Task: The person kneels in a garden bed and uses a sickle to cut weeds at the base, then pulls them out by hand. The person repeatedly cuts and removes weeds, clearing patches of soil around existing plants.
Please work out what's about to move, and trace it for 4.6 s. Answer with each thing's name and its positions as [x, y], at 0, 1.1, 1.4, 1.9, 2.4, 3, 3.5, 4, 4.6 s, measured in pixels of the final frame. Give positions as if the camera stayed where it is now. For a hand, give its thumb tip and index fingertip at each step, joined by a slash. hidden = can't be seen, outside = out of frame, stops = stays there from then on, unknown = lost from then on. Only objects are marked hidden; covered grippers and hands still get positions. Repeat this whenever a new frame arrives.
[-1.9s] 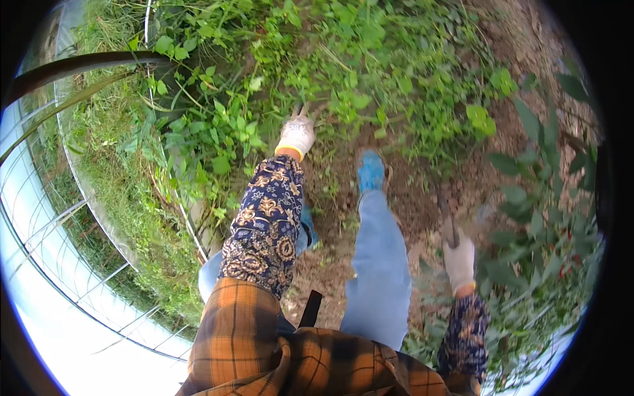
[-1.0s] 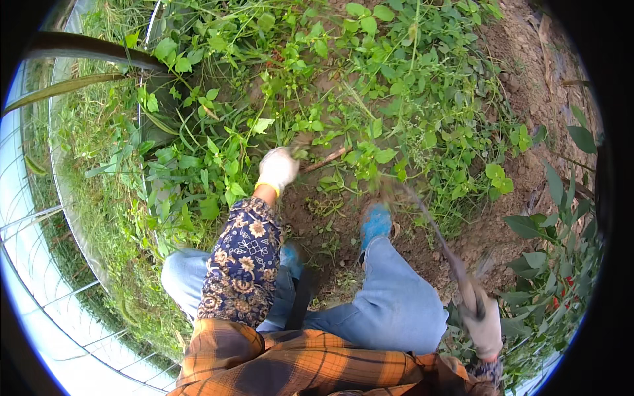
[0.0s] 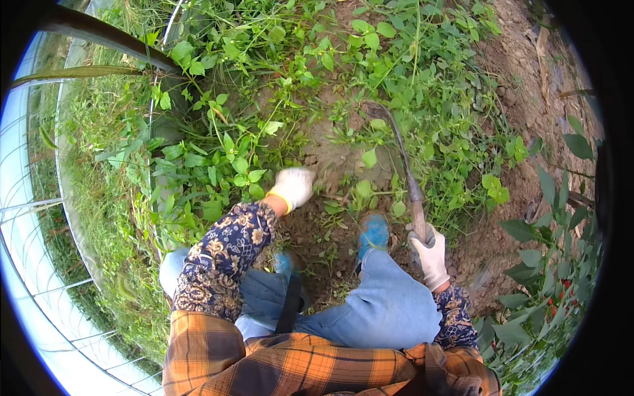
sickle with wooden handle: [411, 178] [409, 166] [407, 162] [408, 147] [402, 135] [411, 135] [410, 134] [411, 130] [413, 130]
clump of grassy weeds with soil: [309, 183] [285, 89] [291, 97] [295, 102] [286, 163] [292, 46] [284, 56] [305, 185] [242, 138]
left hand: [312, 183]/[309, 180] [293, 87]/[284, 85] [295, 94]/[287, 94] [296, 106]/[291, 104] [297, 164]/[292, 157] [304, 56]/[301, 53] [286, 61]/[290, 50] [302, 192]/[297, 183] [250, 144]/[241, 140]
right hand: [409, 236]/[410, 230] [399, 227]/[400, 222] [400, 222]/[401, 217] [407, 201]/[420, 194] [403, 187]/[414, 184] [410, 188]/[424, 186] [408, 187]/[425, 179] [411, 183]/[423, 180] [411, 179]/[422, 178]

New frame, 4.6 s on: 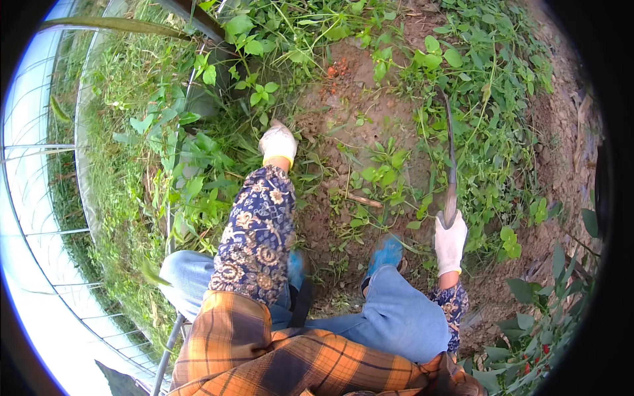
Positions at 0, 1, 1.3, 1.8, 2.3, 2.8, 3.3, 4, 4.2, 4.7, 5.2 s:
sickle with wooden handle: [453, 166] [453, 162] [456, 165] [451, 164] [451, 166] [458, 165] [461, 158] [466, 156] [465, 157] [472, 154] [472, 154]
clump of grassy weeds with soil: [280, 127] [299, 176] [334, 183] [256, 124] [312, 185] [248, 156] [310, 199] [243, 186] [257, 190] [257, 196] [250, 213]
left hand: [286, 135]/[278, 128] [302, 182]/[284, 180] [332, 179]/[321, 163] [255, 118]/[229, 101] [310, 181]/[306, 177] [244, 154]/[225, 150] [301, 195]/[293, 191] [232, 179]/[223, 183] [257, 180]/[253, 177] [247, 203]/[244, 205] [238, 211]/[236, 209]
right hand: [439, 214]/[449, 214] [440, 211]/[446, 207] [440, 211]/[446, 210] [439, 215]/[447, 209] [441, 214]/[447, 210] [444, 213]/[451, 206] [446, 213]/[454, 206] [451, 210]/[459, 204] [454, 212]/[461, 206] [458, 207]/[462, 202] [456, 207]/[460, 201]

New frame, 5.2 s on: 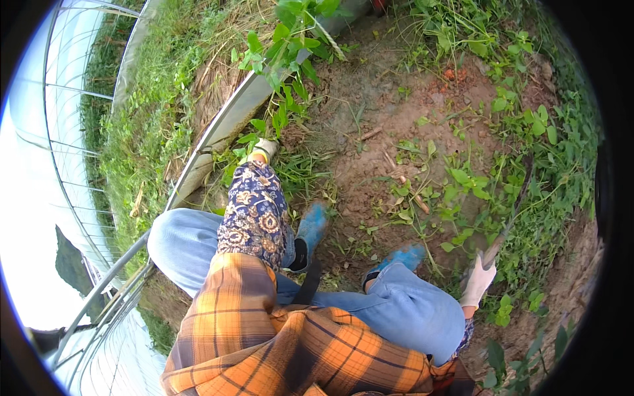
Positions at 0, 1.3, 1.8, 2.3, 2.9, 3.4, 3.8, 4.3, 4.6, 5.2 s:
sickle with wooden handle: [514, 216] [518, 207] [513, 212] [506, 216] [495, 216] [514, 291] [457, 306] [463, 267] [427, 263] [413, 251]
clump of grassy weeds with soil: [285, 153] [260, 165] [309, 145] outside hidden hidden hidden hidden hidden hidden
bunch of leafy green weeds: hidden hidden hidden hidden [461, 178] [464, 151] [439, 95] [436, 184] [472, 124] [446, 116]
left hand: [276, 145]/[273, 142] [247, 157]/[248, 160] [306, 146]/[302, 141] [144, 2]/outside [370, 128]/[382, 112] [447, 174]/[451, 163] [433, 134]/[426, 126] [427, 203]/[416, 193] [460, 154]/[455, 142] [437, 121]/[427, 109]
right hand: [479, 251]/[484, 248] [481, 252]/[483, 255] [478, 254]/[482, 253] [469, 244]/[471, 246] [462, 245]/[464, 252] [462, 302]/[464, 304] [409, 339]/[409, 345] [423, 309]/[425, 313] [398, 313]/[400, 314] [401, 274]/[407, 270]

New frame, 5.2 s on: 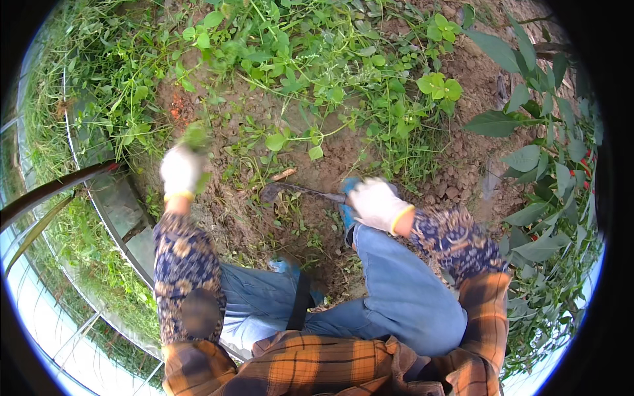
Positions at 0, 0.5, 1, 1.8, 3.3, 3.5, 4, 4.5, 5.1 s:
bunch of leafy green weeds: [193, 144] [185, 182] [194, 185] [209, 171] [204, 168] [208, 165] stops
left hand: [203, 147]/[195, 151] [189, 192]/[191, 193] [210, 203]/[209, 208] [223, 194]/[220, 200] [219, 190]/[220, 192] [221, 187]/[222, 189] [220, 185]/[220, 191] [227, 182]/[227, 189] [220, 184]/[222, 190]
right hand: [355, 209]/[356, 199] [328, 140]/[324, 133] [311, 184]/[315, 181] [333, 95]/[336, 83] [330, 82]/[333, 84] [397, 18]/[399, 10] [399, 24]/[411, 29] [304, 185]/[314, 183] [418, 42]/[423, 43]

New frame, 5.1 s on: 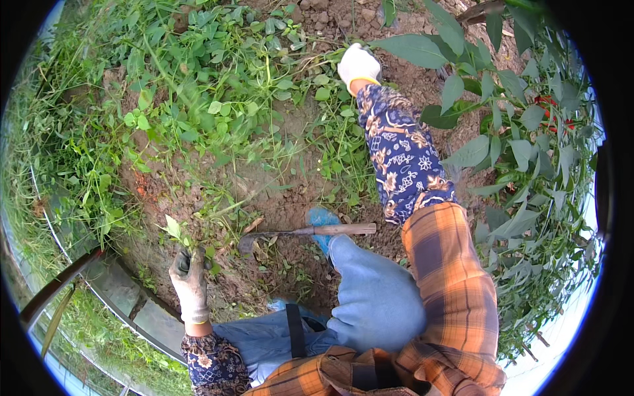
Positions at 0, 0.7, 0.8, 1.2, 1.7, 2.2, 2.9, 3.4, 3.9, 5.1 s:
bunch of leafy green weeds: [183, 238] [188, 235] [185, 237] [186, 236] [186, 238] [191, 227] [267, 135] [288, 143] [227, 202] [214, 206]
left hand: [198, 251]/[201, 256] [203, 251]/[206, 252] [201, 253]/[205, 254] [200, 254]/[203, 256] [200, 256]/[202, 262] [207, 245]/[212, 246] [297, 126]/[285, 122] [309, 149]/[308, 149] [230, 199]/[218, 184] [205, 194]/[208, 192]
right hand: [347, 58]/[353, 56] [323, 97]/[330, 87] [322, 96]/[334, 90] [279, 151]/[287, 135] [359, 112]/[376, 102] [277, 182]/[284, 177] [324, 155]/[349, 145] [295, 176]/[300, 170] [353, 152]/[382, 154] [422, 141]/[443, 144]

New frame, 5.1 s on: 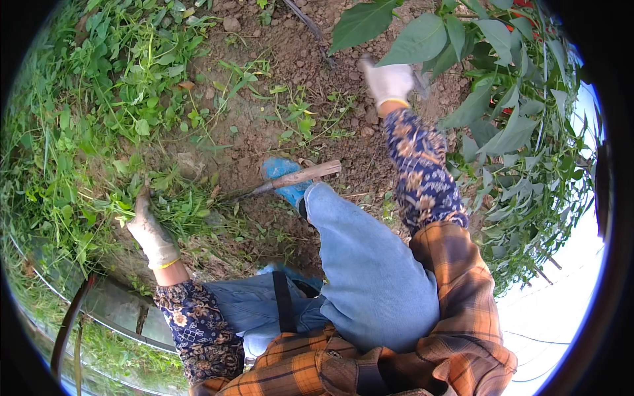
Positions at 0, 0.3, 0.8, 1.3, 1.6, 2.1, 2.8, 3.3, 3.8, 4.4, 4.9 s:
sickle with wooden handle: [275, 184] [275, 184] [275, 184] [275, 184] [275, 184] [275, 184] [275, 184] [275, 184] [275, 184] [264, 184] [254, 184]
bunch of leafy green weeds: [157, 198] [164, 203] [178, 195] [155, 208] [138, 214] [143, 217] [146, 218] [147, 221] [160, 220] [158, 223] [139, 386]
left hand: [143, 189]/[147, 186] [148, 192]/[153, 190] [171, 190]/[171, 173] [147, 204]/[146, 197] [129, 211]/[131, 207] [132, 212]/[132, 204] [139, 213]/[137, 206] [141, 217]/[133, 211] [161, 217]/[154, 211] [161, 222]/[157, 212] outside/[134, 394]
right hand: [363, 57]/[391, 55] [387, 68]/[395, 70] [238, 131]/[240, 125] [275, 149]/[256, 115] [343, 113]/[327, 97] [331, 102]/[321, 86] [276, 86]/[274, 80] [261, 87]/[256, 62] [245, 81]/[256, 84] [187, 238]/[183, 225] [294, 173]/[290, 152]

